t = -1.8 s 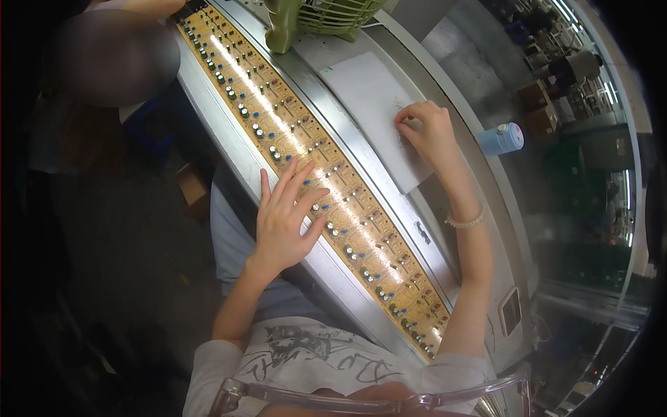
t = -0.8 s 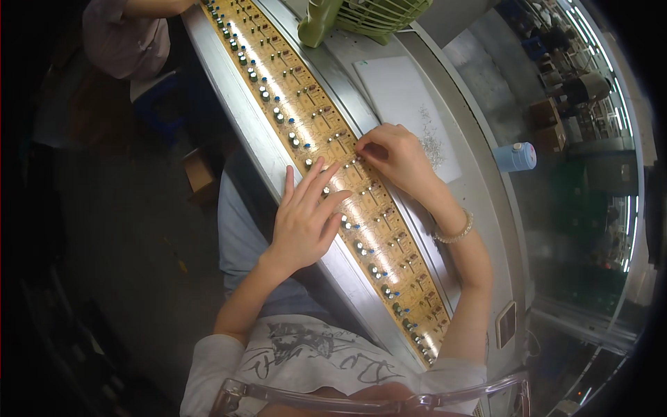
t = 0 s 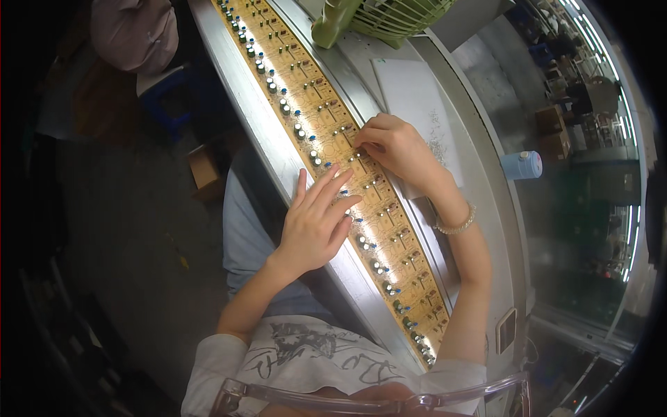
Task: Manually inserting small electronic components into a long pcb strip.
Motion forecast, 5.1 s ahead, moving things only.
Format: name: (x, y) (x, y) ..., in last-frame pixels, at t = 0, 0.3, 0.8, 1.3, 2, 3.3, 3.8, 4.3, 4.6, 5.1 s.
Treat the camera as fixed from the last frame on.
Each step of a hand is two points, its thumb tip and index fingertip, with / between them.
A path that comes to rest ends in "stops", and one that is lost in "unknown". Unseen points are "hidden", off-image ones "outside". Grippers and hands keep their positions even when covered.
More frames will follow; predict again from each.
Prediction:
small metal component: hidden hidden (433, 111) (430, 106) (408, 100) (348, 129) hidden hidden hidden hidden
small metal component: hidden hidden hidden hidden hidden hidden hidden (391, 97) (390, 95) (339, 116)
right hand: (368, 146)/(361, 141) (386, 134)/(376, 129) (440, 118)/(440, 111) (434, 111)/(436, 106) (413, 106)/(411, 99) (355, 133)/(347, 102) (383, 103)/(373, 89) (395, 100)/(395, 94) (395, 97)/(393, 92) (350, 118)/(345, 113)

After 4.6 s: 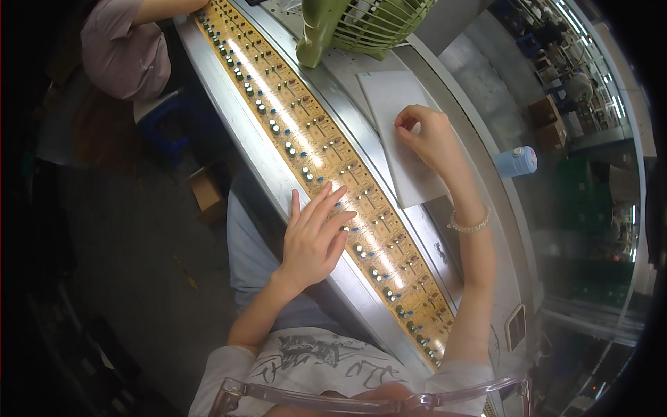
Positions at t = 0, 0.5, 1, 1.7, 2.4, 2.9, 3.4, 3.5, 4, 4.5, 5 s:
small metal component: (396, 127) (349, 154) (348, 156) hidden hidden hidden hidden hidden hidden hidden hidden
small metal component: hidden hidden hidden hidden (402, 107) (343, 149) (338, 151) (339, 152) hidden hidden hidden
small metal component: hidden hidden hidden hidden hidden hidden hidden hidden (397, 103) (394, 110) (336, 129)
right hand: (402, 130)/(399, 124) (359, 155)/(355, 151) (359, 158)/(355, 155) (403, 109)/(400, 102) (405, 110)/(404, 105) (352, 152)/(349, 147) (352, 156)/(347, 151) (353, 155)/(346, 151) (405, 110)/(399, 100) (400, 112)/(398, 106) (342, 131)/(342, 127)

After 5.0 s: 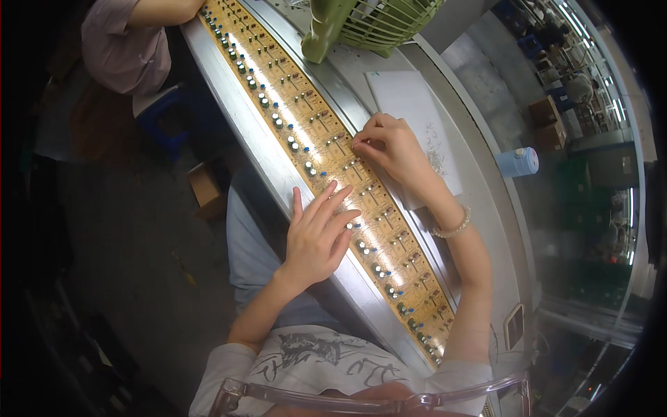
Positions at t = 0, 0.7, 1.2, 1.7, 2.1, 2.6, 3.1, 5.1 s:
small metal component: hidden hidden hidden hidden hidden (401, 118) (400, 120) (411, 101)
right hand: (359, 148)/(359, 143) (359, 157)/(355, 153) (406, 114)/(402, 111) (406, 116)/(404, 118) (406, 118)/(405, 119) (407, 119)/(404, 116) (404, 122)/(402, 120) (415, 104)/(416, 101)

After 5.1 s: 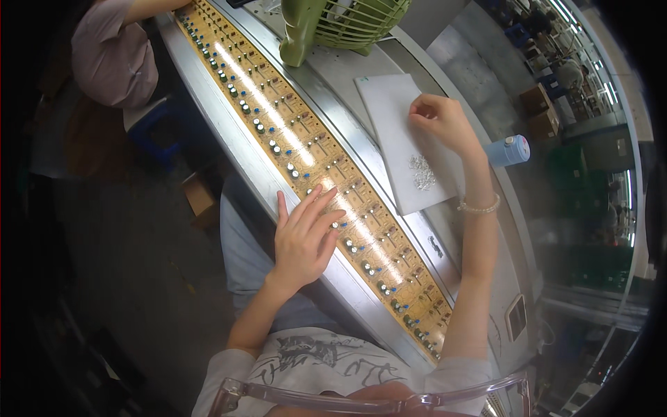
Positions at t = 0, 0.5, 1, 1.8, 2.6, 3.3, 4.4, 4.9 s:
small metal component: (410, 115) (397, 115) (344, 147) (335, 155) hidden hidden hidden hidden
small metal component: hidden hidden hidden hidden (417, 121) (392, 106) (334, 146) (334, 152)
right hand: (415, 118)/(415, 114) (403, 119)/(403, 116) (349, 151)/(348, 146) (349, 156)/(347, 154) (424, 121)/(422, 118) (404, 110)/(397, 104) (342, 150)/(339, 145) (353, 151)/(339, 147)

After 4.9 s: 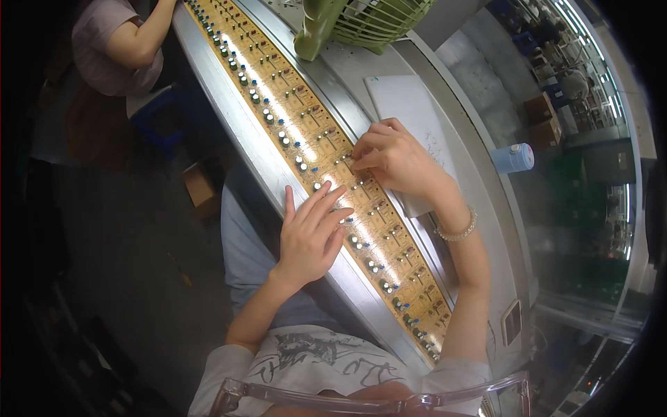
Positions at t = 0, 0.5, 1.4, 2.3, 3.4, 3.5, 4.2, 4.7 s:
small metal component: hidden (432, 129) (402, 118) (345, 145) (344, 154) hidden hidden hidden
right hand: (371, 166)/(358, 162) (437, 130)/(438, 126) (412, 119)/(406, 115) (354, 146)/(352, 141) (359, 157)/(350, 152) (366, 152)/(353, 149) (426, 123)/(425, 117) (415, 113)/(415, 107)

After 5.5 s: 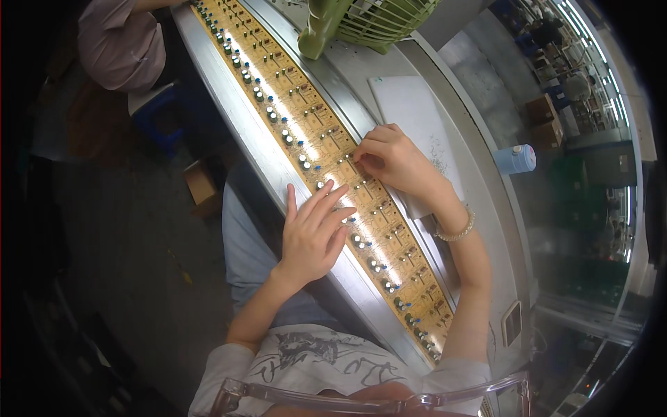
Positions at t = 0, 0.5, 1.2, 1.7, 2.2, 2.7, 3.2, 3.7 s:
small metal component: hidden hidden hidden (436, 129) (424, 123) (401, 127) (352, 149) (351, 155)
right hand: (365, 164)/(361, 159) (364, 167)/(360, 164) (373, 167)/(364, 164) (442, 131)/(440, 126) (428, 128)/(430, 124) (411, 130)/(408, 126) (360, 153)/(359, 149) (362, 157)/(357, 154)

